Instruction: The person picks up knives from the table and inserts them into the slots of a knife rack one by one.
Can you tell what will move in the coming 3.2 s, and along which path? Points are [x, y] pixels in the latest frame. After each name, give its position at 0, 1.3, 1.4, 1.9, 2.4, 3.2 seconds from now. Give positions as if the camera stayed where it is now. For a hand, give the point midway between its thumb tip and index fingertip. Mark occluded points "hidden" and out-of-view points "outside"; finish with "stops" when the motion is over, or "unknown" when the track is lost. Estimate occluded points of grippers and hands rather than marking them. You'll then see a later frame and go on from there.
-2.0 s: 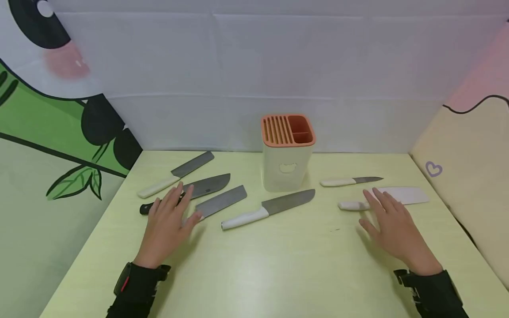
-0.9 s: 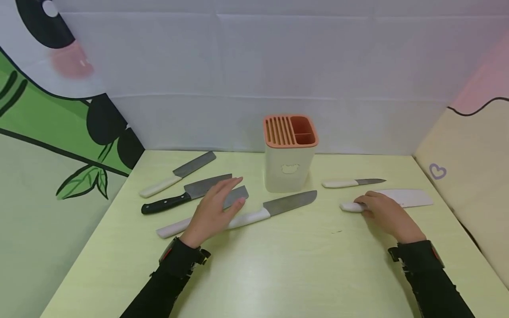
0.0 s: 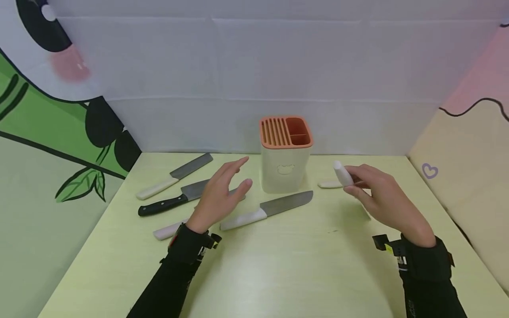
white cleaver with broad pale blade: [348, 181] [297, 186] [298, 187] [297, 184] [299, 176] [290, 176]
left hand: [241, 170] [258, 157] [262, 156] [288, 150] [298, 149] [289, 147]
right hand: [335, 183] [288, 173] [288, 174] [285, 172] [288, 166] [301, 145]

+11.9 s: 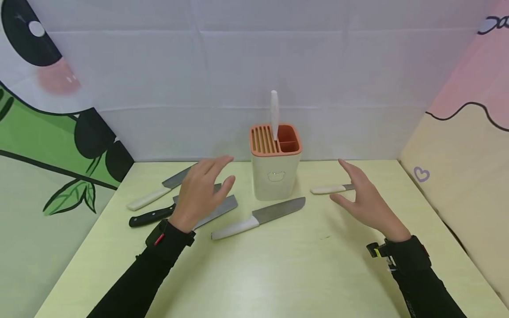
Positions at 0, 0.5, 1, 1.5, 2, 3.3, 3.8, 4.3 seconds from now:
small paring knife with cream handle: [342, 188] [342, 188] [342, 188] [342, 188] [340, 188] [325, 183] [305, 180] [288, 173]
left hand: [225, 168] [214, 197] [215, 204] [228, 212] [239, 219] [239, 207] [242, 191] [244, 174]
right hand: [326, 178] [339, 201] [340, 203] [327, 191] [317, 190] [313, 183] [294, 179] [278, 170]

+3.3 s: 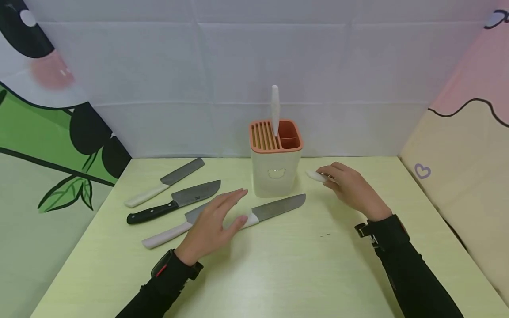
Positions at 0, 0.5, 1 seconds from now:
small paring knife with cream handle: [326, 180] [307, 177] [289, 170]
left hand: [239, 204] [242, 188] [244, 171]
right hand: [314, 180] [295, 176] [279, 167]

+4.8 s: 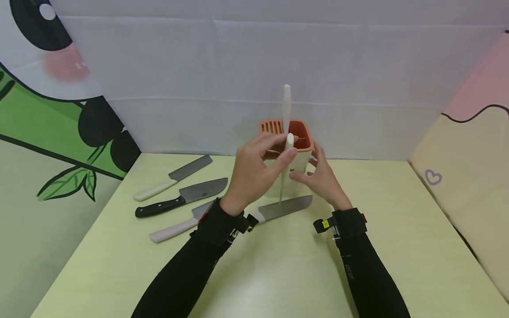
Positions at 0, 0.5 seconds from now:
right hand: [292, 155] [282, 173]

